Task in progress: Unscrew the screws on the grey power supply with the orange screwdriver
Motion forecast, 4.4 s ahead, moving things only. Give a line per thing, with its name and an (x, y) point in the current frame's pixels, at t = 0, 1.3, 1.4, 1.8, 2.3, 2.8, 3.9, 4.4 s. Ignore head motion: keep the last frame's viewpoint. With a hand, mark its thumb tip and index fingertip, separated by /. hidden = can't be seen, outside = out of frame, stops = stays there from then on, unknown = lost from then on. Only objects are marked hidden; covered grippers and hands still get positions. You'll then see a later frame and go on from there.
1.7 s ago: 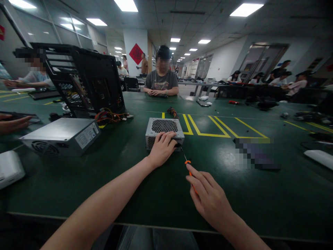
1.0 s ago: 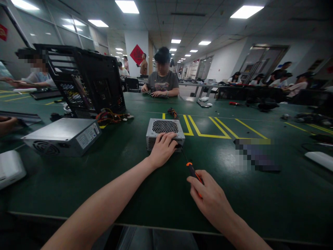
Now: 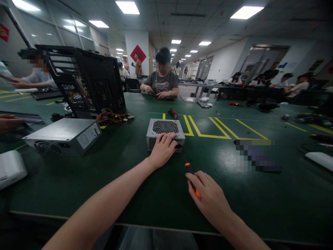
orange and black screwdriver: (188, 167) (190, 167) (190, 168) (188, 168) (188, 167) (190, 168) (193, 169) (203, 175)
left hand: (176, 147)/(177, 145) (176, 147)/(177, 145) (176, 147)/(177, 145) (176, 148)/(177, 145) (177, 148)/(180, 145) (180, 147)/(182, 147) (181, 149)/(183, 148) (183, 147)/(184, 146)
right hand: (191, 182)/(185, 175) (193, 182)/(187, 176) (189, 182)/(187, 178) (192, 182)/(185, 171) (191, 181)/(185, 168) (195, 182)/(187, 170) (198, 183)/(190, 172) (211, 191)/(204, 180)

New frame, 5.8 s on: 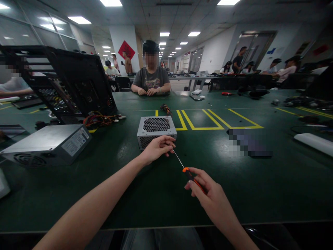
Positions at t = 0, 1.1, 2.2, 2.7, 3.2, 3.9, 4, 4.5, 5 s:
left hand: (175, 148)/(176, 141) (174, 146)/(173, 139) (168, 145)/(168, 141) (167, 144)/(168, 140) (168, 145)/(169, 142) (165, 144)/(172, 141) (165, 145)/(173, 143) (166, 144)/(170, 142) (167, 142)/(173, 139)
right hand: (190, 180)/(186, 171) (196, 176)/(190, 169) (193, 172)/(189, 166) (193, 173)/(189, 167) stops

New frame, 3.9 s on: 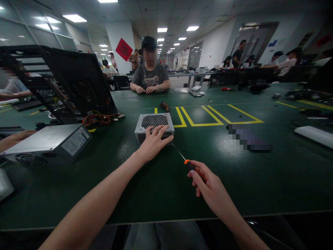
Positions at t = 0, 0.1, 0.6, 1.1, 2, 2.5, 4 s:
orange and black screwdriver: (188, 163) (188, 163) (188, 163) (188, 163) (189, 163) (185, 160) (184, 157)
right hand: (191, 170)/(187, 163) (191, 170)/(188, 164) (192, 169)/(187, 163) (191, 170)/(188, 164) (192, 169)/(188, 163) (187, 164)/(184, 159) (187, 161)/(183, 158)

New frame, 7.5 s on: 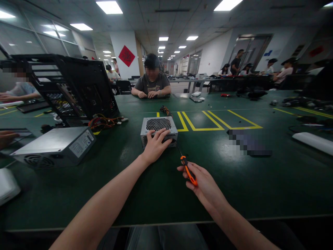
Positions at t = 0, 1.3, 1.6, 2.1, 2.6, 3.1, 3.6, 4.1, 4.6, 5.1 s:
right hand: (186, 162)/(184, 163) (187, 171)/(184, 163) (188, 172)/(185, 163) (191, 170)/(188, 161) (190, 171)/(186, 162) (190, 173)/(183, 161) (188, 171)/(186, 159) (190, 172)/(184, 160) (188, 173)/(182, 161) (187, 172)/(184, 162)

